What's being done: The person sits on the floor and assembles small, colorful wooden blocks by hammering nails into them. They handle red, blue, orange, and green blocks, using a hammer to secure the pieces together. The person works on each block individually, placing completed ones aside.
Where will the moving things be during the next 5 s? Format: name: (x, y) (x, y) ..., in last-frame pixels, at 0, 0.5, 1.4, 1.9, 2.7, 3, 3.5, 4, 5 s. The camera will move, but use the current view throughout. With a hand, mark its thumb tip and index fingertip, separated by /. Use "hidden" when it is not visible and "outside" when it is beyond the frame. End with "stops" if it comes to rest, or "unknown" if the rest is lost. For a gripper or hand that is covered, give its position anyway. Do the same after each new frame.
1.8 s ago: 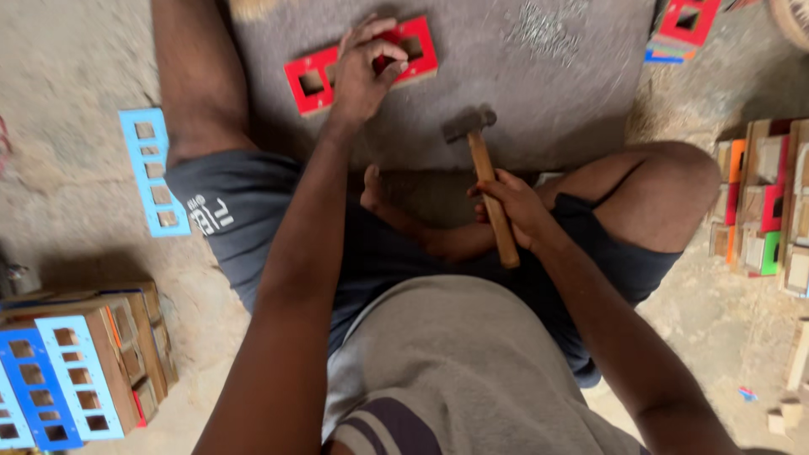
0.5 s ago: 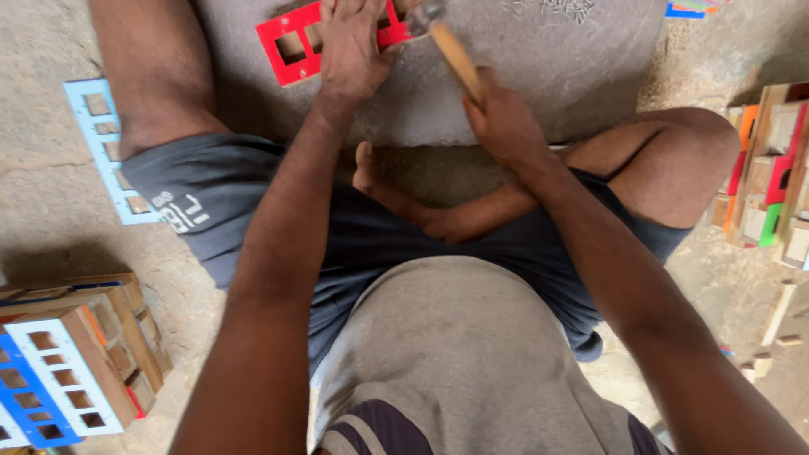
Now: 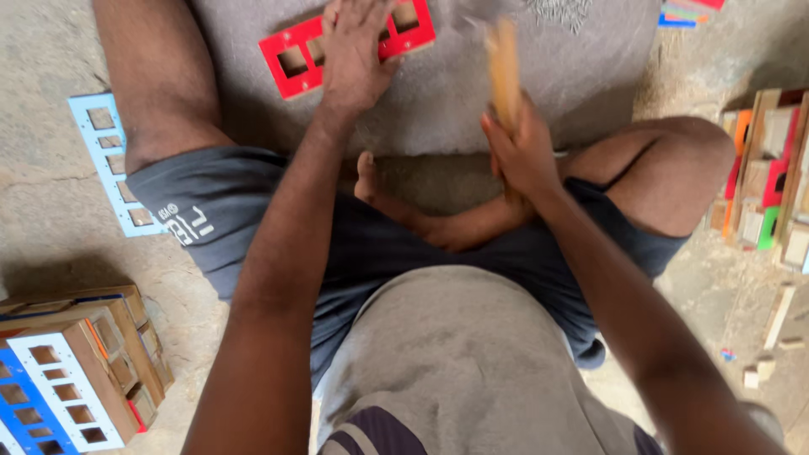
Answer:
hammer with wooden handle: (506, 78) (467, 142) (467, 123) (425, 81) (410, 60) (415, 62) (474, 132) (482, 126) (461, 131)
wooden box with red window panel: (346, 44) (381, 17) outside outside (408, 1) outside outside outside hidden
left hand: (403, 57)/outside (513, 2)/outside (345, 50)/(346, 41) (361, 60)/(360, 48) (349, 68)/outside (355, 64)/outside (431, 4)/outside outside (259, 26)/(254, 34)
right hand: (485, 122)/(494, 111) (454, 160)/(460, 163) (462, 152)/(466, 156) (434, 132)/(443, 112) (433, 110)/(443, 89) (436, 107)/(449, 95) (464, 162)/(484, 152) (486, 145)/(489, 117) (447, 156)/(456, 123)

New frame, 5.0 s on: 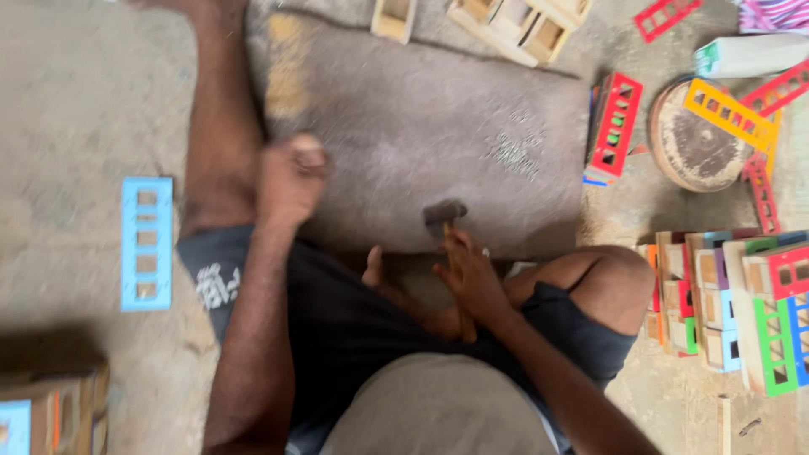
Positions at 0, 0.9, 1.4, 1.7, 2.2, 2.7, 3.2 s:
open rectangular wooden box: (521, 25) outside (389, 147) (366, 161) (359, 156) stops
left hand: (316, 158)/(311, 162) (358, 176)/(356, 153) (308, 131)/(293, 120) (309, 161)/(297, 139) (298, 153)/(289, 138) (283, 135)/(255, 101) (284, 147)/(269, 117)
right hand: (439, 266)/(446, 241) outside (392, 183)/(390, 161) (487, 170)/(489, 153) (512, 182)/(513, 173) (599, 211)/(610, 193) (492, 319)/(490, 309)

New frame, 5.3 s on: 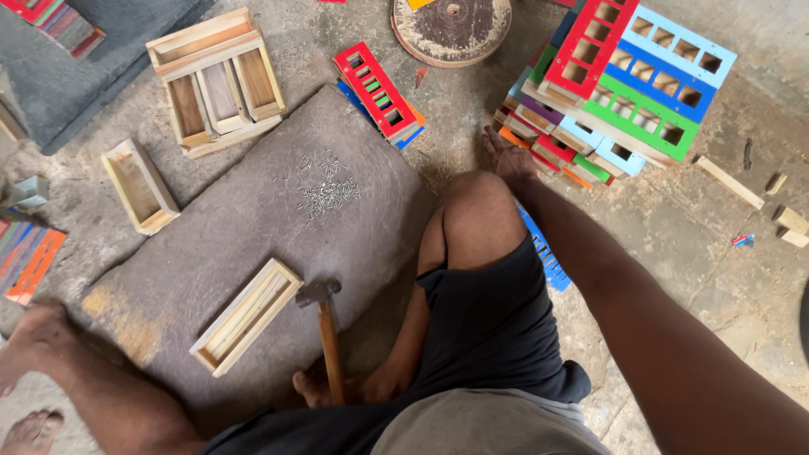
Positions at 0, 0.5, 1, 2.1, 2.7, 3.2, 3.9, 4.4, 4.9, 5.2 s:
hammer with wooden handle: (330, 341) (330, 341) (330, 341) (337, 327) (338, 255) (334, 275) (359, 311) stops
open rectangular wooden box: (247, 317) (247, 317) (247, 317) (245, 316) (228, 305) (211, 334) (264, 311) (255, 303) (267, 294) (253, 305)
red panel with window cutouts: (374, 88) (374, 88) (374, 88) (374, 88) (374, 88) (374, 88) (368, 81) (288, 198) (260, 289) (248, 299)
stack of multicolored wooden boxes: (609, 95) (608, 94) (610, 92) (550, 107) stops
right hand: (488, 164)/(484, 129) (512, 167)/(495, 145) (574, 195)/(558, 163) (348, 350)/(336, 336) (364, 292)/(351, 252) (359, 303)/(340, 263) (375, 121)/(394, 96) (348, 198)/(322, 171) (306, 270)/(271, 250) (302, 269)/(271, 246)

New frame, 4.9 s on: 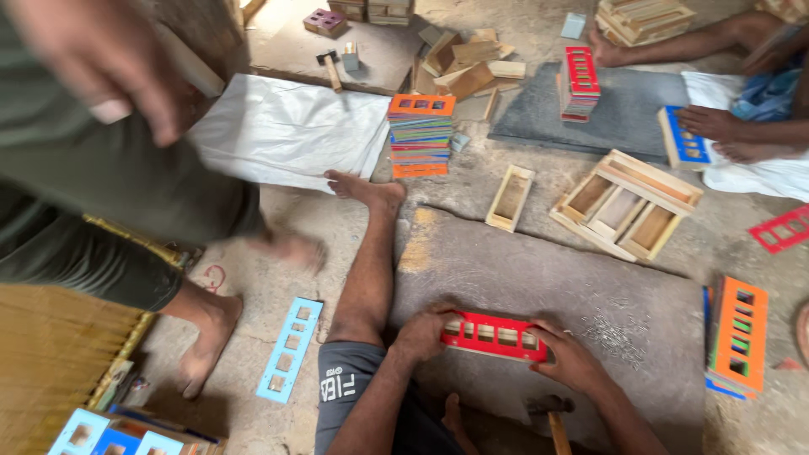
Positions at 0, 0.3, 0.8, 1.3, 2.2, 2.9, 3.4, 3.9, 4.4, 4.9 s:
hammer with wooden handle: (556, 427) (556, 427) (556, 427) (556, 427) (556, 427) (556, 427) (556, 427) outside (579, 372) (569, 371)
open rectangular wooden box: (493, 344) (494, 344) (485, 322) stops
red panel with window cutouts: (493, 335) (495, 336) (487, 315) (486, 319) (488, 320) (483, 320) (484, 321) (486, 320) (478, 318) (483, 322)
left hand: (442, 336)/(457, 316) (460, 298)/(442, 260) (444, 317)/(434, 305) (441, 332)/(438, 313) (564, 316)/(569, 314) (501, 320)/(504, 312) (519, 339)/(521, 332) (510, 334)/(521, 326) (514, 334)/(518, 328) (520, 342)/(522, 337)
right hand: (527, 364)/(524, 325) (530, 362)/(536, 327) (525, 339)/(529, 324) (526, 344)/(531, 332) (536, 345)/(537, 333) (529, 345)/(531, 310) (524, 344)/(527, 313) (547, 443)/(569, 421) (556, 406)/(563, 407) (557, 402)/(562, 399)

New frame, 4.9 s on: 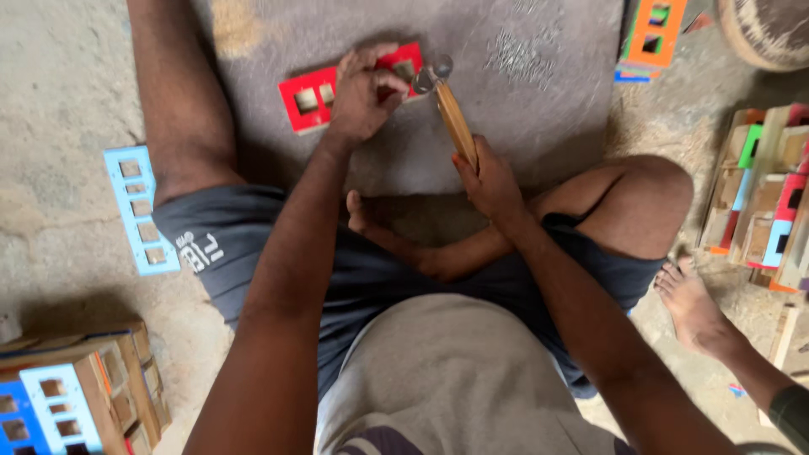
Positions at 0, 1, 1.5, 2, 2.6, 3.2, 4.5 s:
hammer with wooden handle: (455, 121) (445, 120) (468, 193) (451, 173) (449, 171) (451, 170) (408, 127)
open rectangular wooden box: (353, 92) (351, 93) (356, 92) (382, 81) (402, 75) (381, 84) (384, 82)
red panel with window cutouts: (351, 86) (351, 88) (355, 85) (381, 75) (401, 67) (378, 77) (382, 76)
left hand: (404, 96)/(405, 89) (397, 109)/(390, 41) (322, 132)/(312, 72) (422, 87)/(422, 55) (407, 77)/(409, 61) (333, 112)/(334, 102) (335, 125)/(318, 70)
right hand: (454, 154)/(460, 148) (458, 159)/(464, 141) (458, 219)/(466, 221) (442, 207)/(457, 200) (441, 206)/(455, 200) (449, 193)/(449, 200) (426, 170)/(432, 154)

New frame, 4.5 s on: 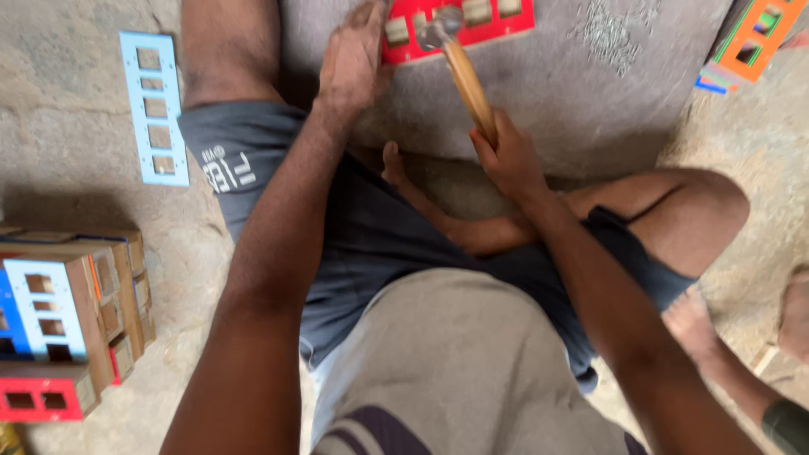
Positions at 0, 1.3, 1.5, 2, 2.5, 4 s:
hammer with wooden handle: (469, 86) (472, 172) (472, 172) (455, 192) (458, 184) (513, 131)
open rectangular wooden box: (455, 28) (408, 39) (420, 39) stops
red panel with window cutouts: (455, 20) (408, 28) (420, 28) stops
left hand: (387, 65)/outside (351, 25)/(323, 4) outside (585, 17)/(578, 1) (565, 32)/(553, 20) outside
right hand: (475, 138)/(485, 121) (466, 45)/(487, 28) (497, 120)/(514, 93) (443, 166)/(444, 129) (447, 167)/(444, 123) (508, 137)/(498, 142)

